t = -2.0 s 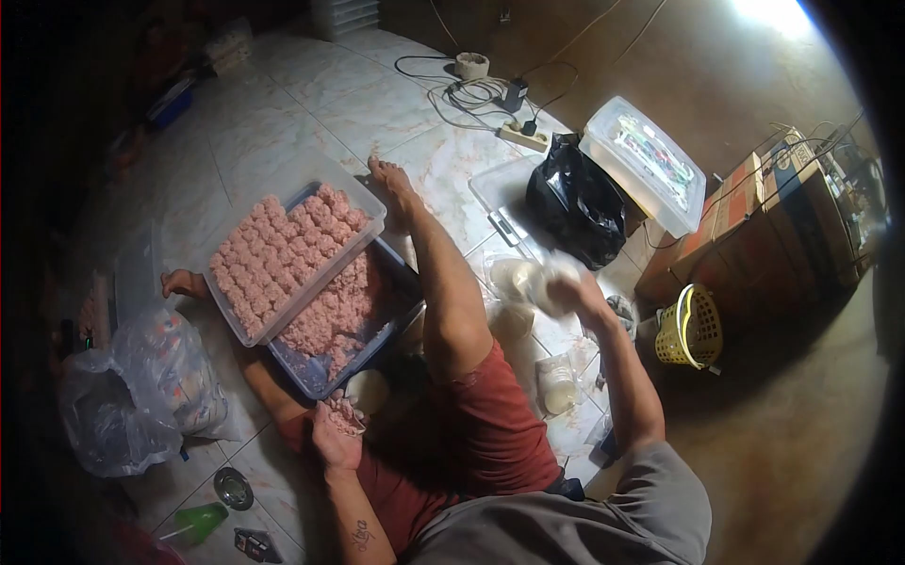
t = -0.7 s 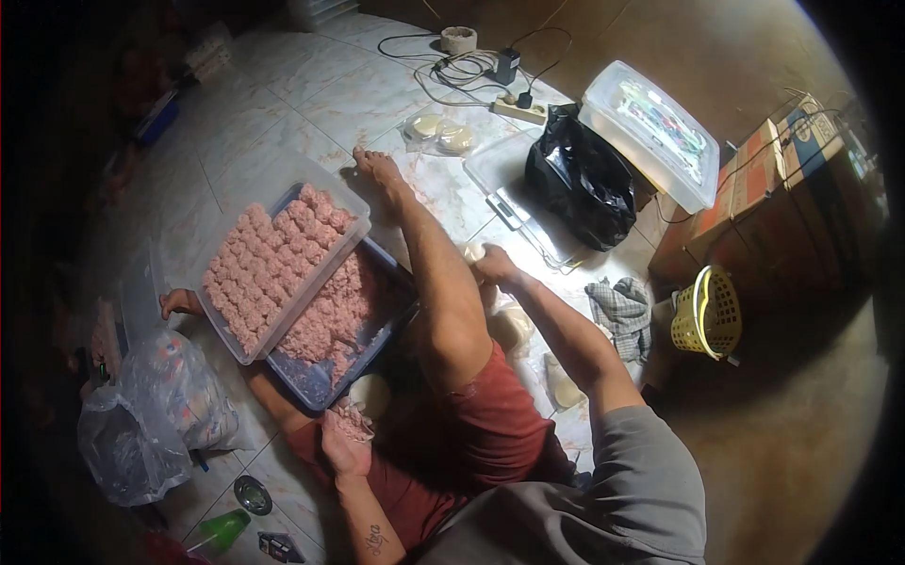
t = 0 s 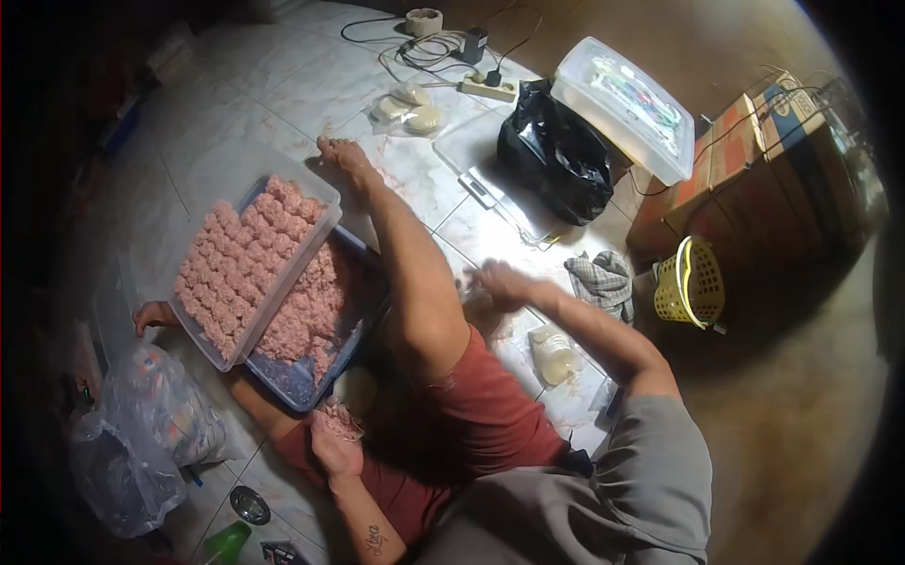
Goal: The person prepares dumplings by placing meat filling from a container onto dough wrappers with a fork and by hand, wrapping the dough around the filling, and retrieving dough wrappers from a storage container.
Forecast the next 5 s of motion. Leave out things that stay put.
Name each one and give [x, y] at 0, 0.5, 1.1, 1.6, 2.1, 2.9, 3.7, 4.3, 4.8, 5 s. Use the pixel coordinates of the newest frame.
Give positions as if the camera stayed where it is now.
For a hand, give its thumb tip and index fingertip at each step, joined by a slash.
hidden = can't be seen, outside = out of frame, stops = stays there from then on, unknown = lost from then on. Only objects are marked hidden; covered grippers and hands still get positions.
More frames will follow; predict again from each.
clear bag of dough wrappers: [486, 315] [485, 287] [405, 107] [405, 107] [405, 107] hidden hidden hidden hidden hidden
clear bag of dough wrappers: [553, 355] [553, 355] [553, 355] [536, 362] [427, 116] [407, 106] stops
metal fork: hidden hidden hidden hidden hidden [324, 349] [297, 350] [274, 366] [278, 364] [288, 382]
meat-filled dumpling: [339, 420] [338, 422] [342, 423] [342, 424] [338, 424] [343, 428] [341, 445] [344, 439] [352, 436] [356, 438]
left hand: [308, 413]/[328, 398] [310, 415]/[329, 401] [310, 415]/[326, 401] [311, 415]/[332, 403] [312, 417]/[327, 402] [315, 424]/[333, 409] [311, 437]/[329, 414] [312, 426]/[331, 406] [317, 427]/[343, 407] [327, 428]/[348, 412]
right hand: [475, 285]/[462, 257] [466, 273]/[482, 270] [468, 203]/[480, 195] [543, 357]/[547, 335] [439, 113]/[440, 122] [383, 215]/[386, 211] [317, 322]/[317, 320] [298, 339]/[299, 340] [303, 338]/[306, 334] [280, 345]/[283, 337]

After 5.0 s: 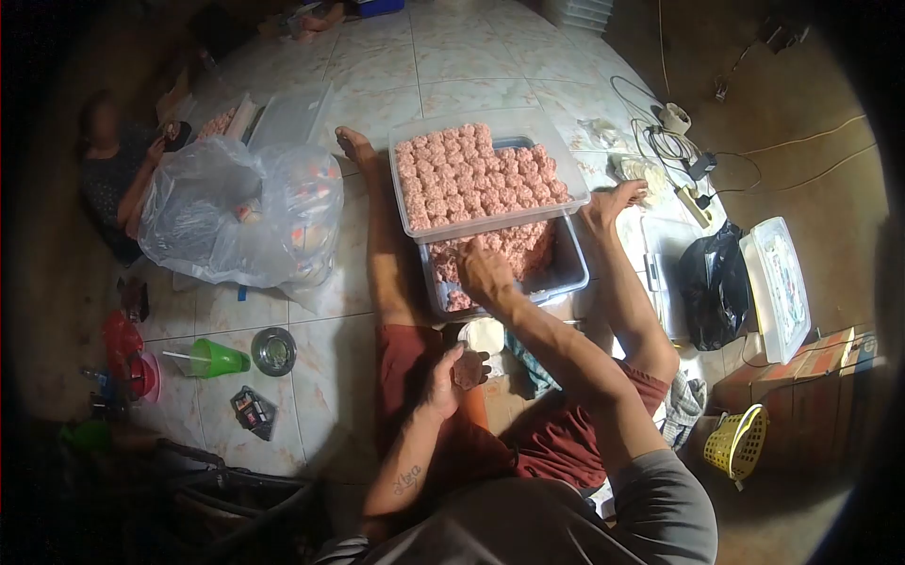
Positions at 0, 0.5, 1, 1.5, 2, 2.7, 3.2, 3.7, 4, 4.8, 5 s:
metal fork: [481, 283] [480, 333] [487, 355] [490, 357] [527, 343] [528, 341] [540, 336] [537, 347] [525, 333] [526, 341] [526, 347]
meat-filled dumpling: [467, 370] [452, 340] [464, 343] [451, 345] [454, 346] [469, 328] [471, 318] [465, 328] [476, 324] stops
left hand: [454, 344]/[477, 346] [418, 311]/[465, 312] [421, 314]/[465, 314] [418, 326]/[461, 320] [441, 323]/[469, 321] [496, 337]/[485, 319] [514, 332]/[491, 310] [511, 341]/[485, 323] [519, 340]/[494, 321] [508, 343]/[490, 304] [509, 341]/[492, 306]
right hand: [466, 258]/[469, 255] [519, 348]/[505, 331] [511, 368]/[500, 358] [520, 375]/[508, 364] [525, 358]/[525, 350] [537, 350]/[526, 343] [544, 350]/[535, 356] [540, 358]/[532, 360] [538, 354]/[532, 350] [556, 365]/[557, 354] [555, 371]/[560, 358]

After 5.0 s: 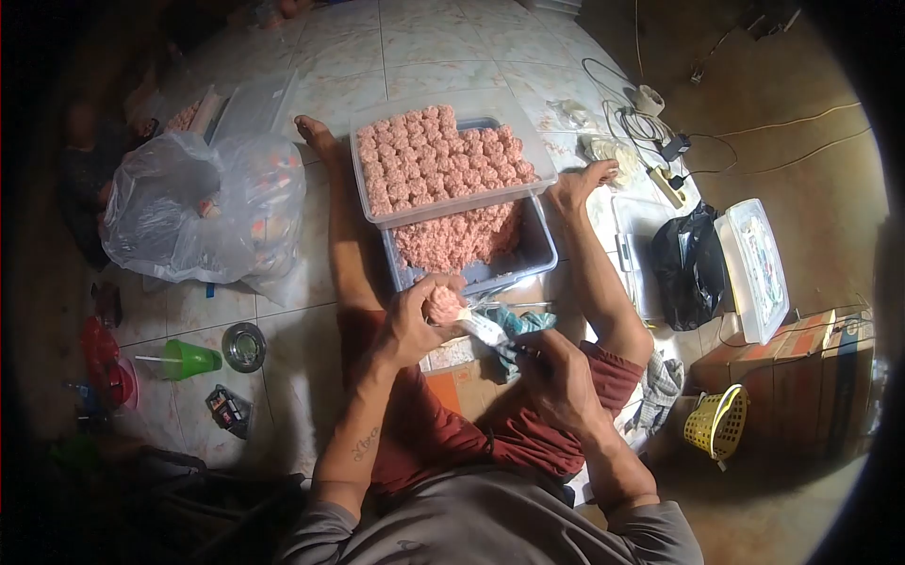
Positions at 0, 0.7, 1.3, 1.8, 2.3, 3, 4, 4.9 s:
metal fork: [491, 333] [503, 316] [481, 305] [472, 334] [471, 336] [464, 339] [482, 327] [608, 254]
meat-filled dumpling: [443, 305] [425, 297] [430, 314] [443, 327] [445, 327] [429, 328] [431, 320] [485, 108]
left hand: [474, 327]/[455, 291] [468, 319]/[439, 286] [457, 323]/[438, 301] [467, 342]/[453, 321] [467, 335]/[451, 317] [458, 337]/[437, 328] [457, 325]/[438, 324] [492, 112]/[489, 108]
right hand: [523, 356]/[528, 343] [513, 342]/[508, 320] [502, 325]/[495, 310] [507, 353]/[501, 344] [507, 356]/[500, 346] [489, 353]/[485, 346] [500, 346]/[496, 335] [613, 275]/[613, 272]

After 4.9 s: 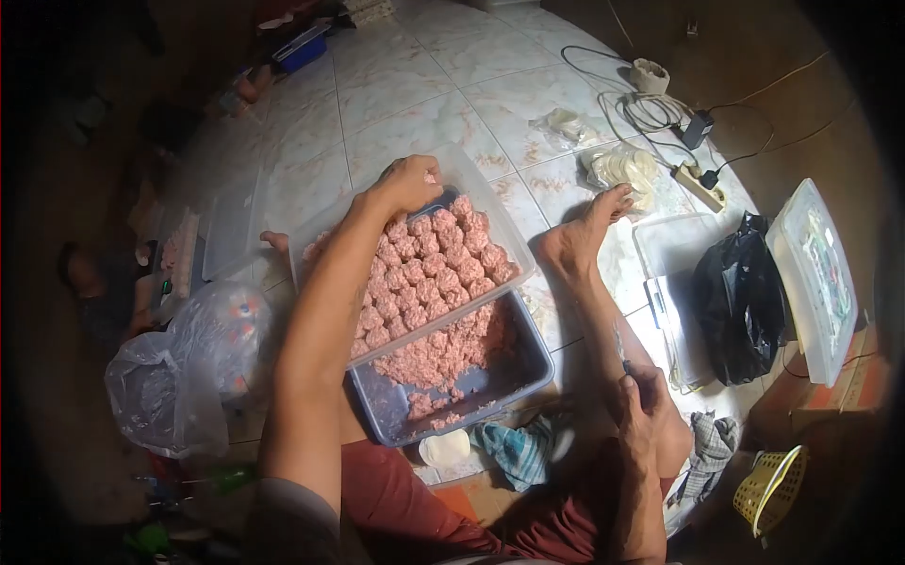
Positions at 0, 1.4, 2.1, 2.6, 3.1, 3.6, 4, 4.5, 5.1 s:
metal fork: [621, 349] [600, 355] [599, 355] [596, 353] [473, 363] [494, 325] [508, 333] [494, 321] [466, 342]
meat-filled dumpling: [431, 179] [404, 196] [395, 199] [390, 201] stops
round dough wrapper: hidden hidden hidden hidden hidden [441, 452] [446, 473] [456, 484] [440, 465]
left hand: [435, 189]/[431, 182] [413, 176]/[407, 193] [421, 169]/[406, 187] [393, 224]/[383, 221] [452, 474]/[445, 462] [441, 467]/[438, 454] [444, 474]/[437, 466] [458, 475]/[451, 473] [412, 449]/[434, 446]
right hand: [628, 380]/[629, 374] [611, 389]/[612, 384] [611, 391]/[611, 385] [605, 389]/[604, 384] [508, 382]/[503, 370] [495, 353]/[496, 331] [525, 347]/[524, 330] [502, 345]/[513, 325] [483, 344]/[477, 324]

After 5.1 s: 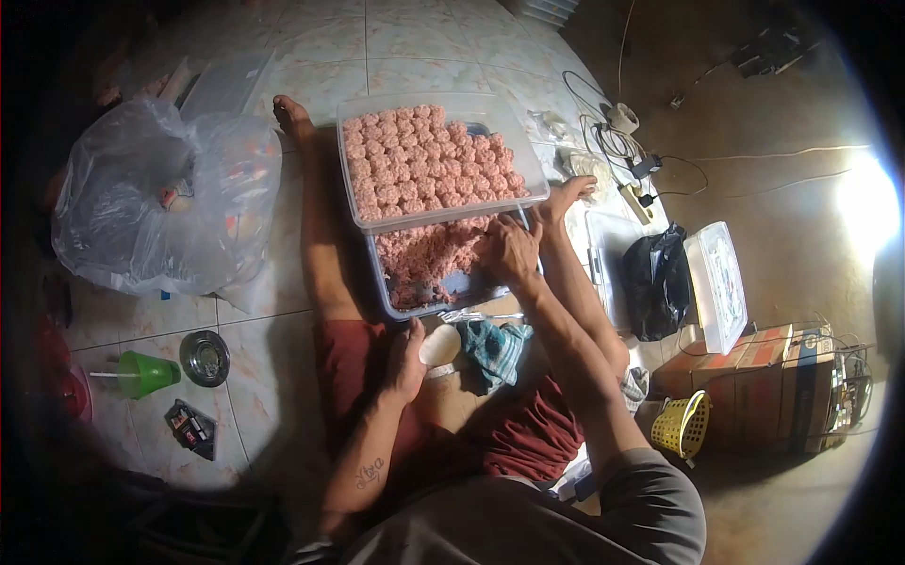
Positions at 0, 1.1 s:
round dough wrapper: [440, 346] [449, 363]
left hand: [420, 324]/[431, 329] [448, 354]/[439, 345]
right hand: [497, 240]/[496, 223] [458, 262]/[462, 259]

